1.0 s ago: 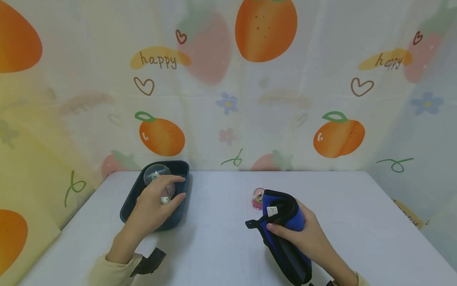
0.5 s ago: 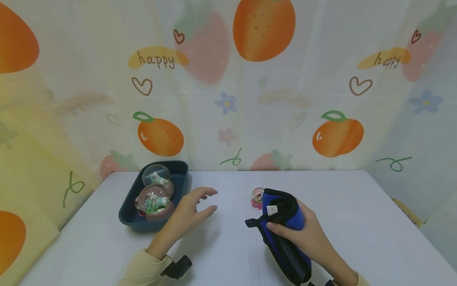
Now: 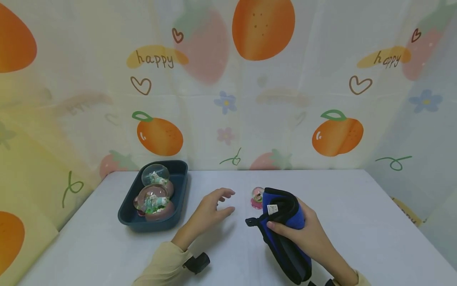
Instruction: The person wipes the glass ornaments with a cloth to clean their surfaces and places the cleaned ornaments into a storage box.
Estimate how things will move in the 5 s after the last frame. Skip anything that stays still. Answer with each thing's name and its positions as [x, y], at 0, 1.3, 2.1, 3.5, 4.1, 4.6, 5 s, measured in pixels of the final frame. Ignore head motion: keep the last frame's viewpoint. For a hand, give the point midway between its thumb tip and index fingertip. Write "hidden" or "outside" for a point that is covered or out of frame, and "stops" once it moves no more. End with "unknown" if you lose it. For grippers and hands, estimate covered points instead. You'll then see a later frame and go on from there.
small snow globe with pink base: [258, 198] [258, 198] [254, 201] [248, 229] [249, 228] [253, 226] [255, 226]
left hand: [230, 200] [255, 194] [255, 201] [255, 227] [257, 225] [256, 222] [254, 223]

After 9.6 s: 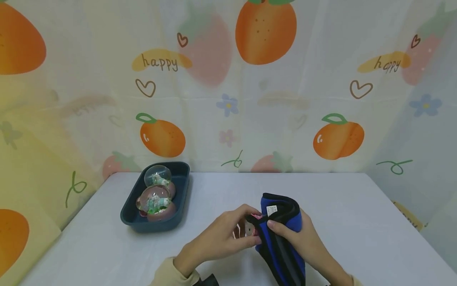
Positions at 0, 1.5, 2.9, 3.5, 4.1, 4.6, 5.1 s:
small snow globe with pink base: [253, 226] [258, 229] [261, 239] [260, 233] stops
left hand: [257, 227] [258, 229] [260, 238] [259, 232] [257, 229] stops

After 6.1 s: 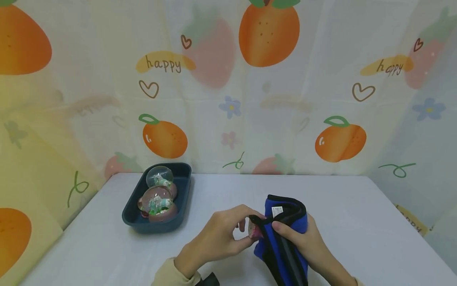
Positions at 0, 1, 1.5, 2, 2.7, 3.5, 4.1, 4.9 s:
small snow globe with pink base: [256, 230] [256, 216] [256, 216] [255, 222] [260, 229] [253, 221] [249, 214] [251, 230]
left hand: [256, 227] [251, 217] [250, 217] [253, 223] [258, 231] [252, 221] [251, 216] [255, 230]
right hand: [271, 217] [270, 216] [272, 214] [267, 219] [267, 228] [269, 218] [278, 212] [261, 221]

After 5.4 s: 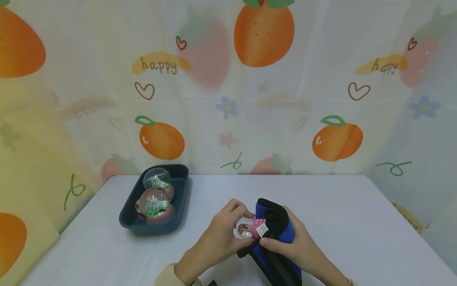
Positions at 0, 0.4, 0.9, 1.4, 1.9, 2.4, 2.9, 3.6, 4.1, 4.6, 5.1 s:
blue and black cloth: [276, 241] [279, 242] [276, 240] [278, 235] [274, 235] [284, 228] [290, 223] [274, 235] [279, 236] stops
small snow globe with pink base: [250, 228] [254, 228] [256, 221] [254, 217] [251, 214] [245, 211] [247, 226] [247, 226] [251, 228] stops
left hand: [250, 230] [253, 231] [249, 225] [249, 221] [248, 218] [243, 213] [246, 227] [248, 228] [254, 232] [257, 228] [256, 230]
right hand: [259, 221] [261, 221] [264, 220] [272, 212] [269, 215] [282, 207] [290, 202] [266, 216] [268, 215] stops

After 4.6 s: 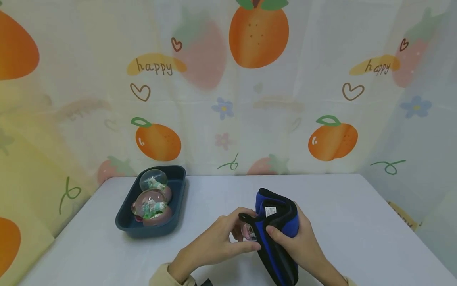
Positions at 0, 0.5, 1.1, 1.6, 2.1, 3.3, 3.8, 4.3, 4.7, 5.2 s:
small snow globe with pink base: [249, 230] [248, 229] [250, 223] [250, 230] [251, 234] [251, 221] [248, 218] [251, 226] stops
left hand: [253, 228] [253, 229] [251, 226] [251, 230] [249, 236] [245, 221] [241, 220] [246, 227] stops

